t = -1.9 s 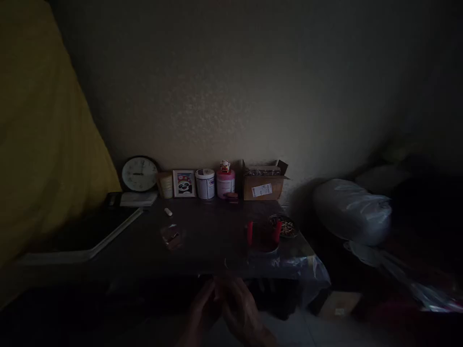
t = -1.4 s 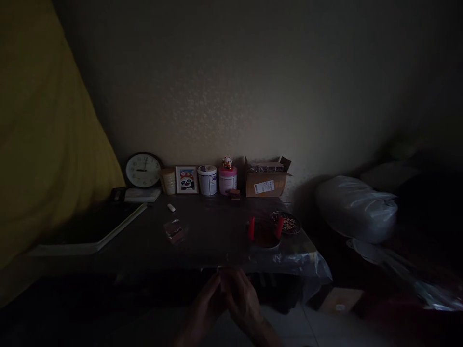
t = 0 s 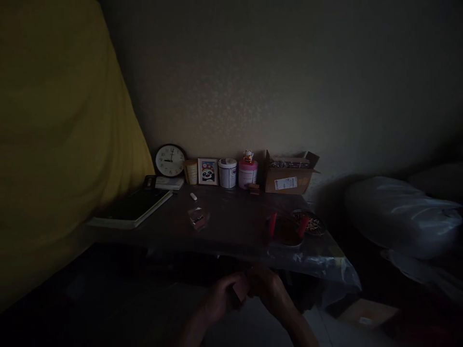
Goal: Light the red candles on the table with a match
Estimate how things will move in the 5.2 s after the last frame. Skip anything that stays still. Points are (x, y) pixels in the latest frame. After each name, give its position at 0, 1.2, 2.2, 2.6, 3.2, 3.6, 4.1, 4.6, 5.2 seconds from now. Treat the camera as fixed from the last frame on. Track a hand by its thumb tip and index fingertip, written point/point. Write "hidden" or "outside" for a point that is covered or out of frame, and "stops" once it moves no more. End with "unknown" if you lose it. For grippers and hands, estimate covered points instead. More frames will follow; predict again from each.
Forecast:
small brown matchbox: (241, 287) (239, 286) (238, 268) (238, 268) (241, 269) stops
left hand: (240, 273)/(249, 282) (237, 274)/(245, 266) (231, 260)/(237, 253) (231, 260)/(237, 259) (238, 266)/(241, 258) (239, 266)/(241, 258) (240, 268)/(243, 262) stops
right hand: (252, 278)/(246, 281) (257, 273)/(253, 273) (245, 275)/(245, 278) (244, 276)/(245, 280) (249, 272)/(249, 274) (252, 268)/(253, 272) (260, 261)/(261, 258) (256, 265)/(255, 266) (255, 264)/(252, 264)

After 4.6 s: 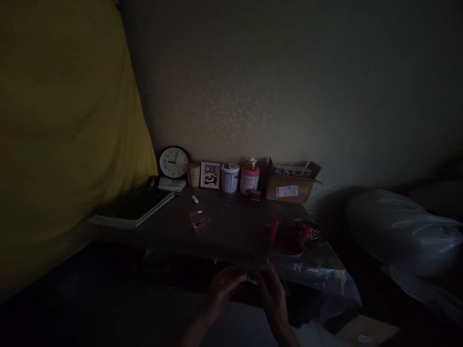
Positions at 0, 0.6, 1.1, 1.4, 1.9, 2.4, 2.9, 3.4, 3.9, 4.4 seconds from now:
small brown matchbox: (245, 277) (243, 276) (245, 274) (249, 274) (256, 272) (212, 281) (204, 282) stops
wooden matchstick: (253, 281) (252, 280) (255, 281) (258, 284) (262, 271) (301, 259) (298, 246) (292, 231) (287, 224) (282, 222)
left hand: (240, 277)/(244, 269) (240, 274)/(245, 268) (242, 271)/(245, 264) (247, 273)/(250, 264) (252, 271)/(253, 265) (207, 281)/(208, 275) (197, 287)/(201, 279) (199, 288)/(202, 278) (199, 288)/(202, 278) (202, 283)/(204, 278)
right hand: (256, 273)/(254, 274) (255, 272)/(252, 271) (259, 271)/(255, 269) (266, 277)/(261, 273) (273, 282)/(263, 274) (307, 263)/(302, 257) (307, 254)/(304, 250) (301, 239)/(300, 239) (293, 230)/(292, 230) (289, 226)/(287, 227)

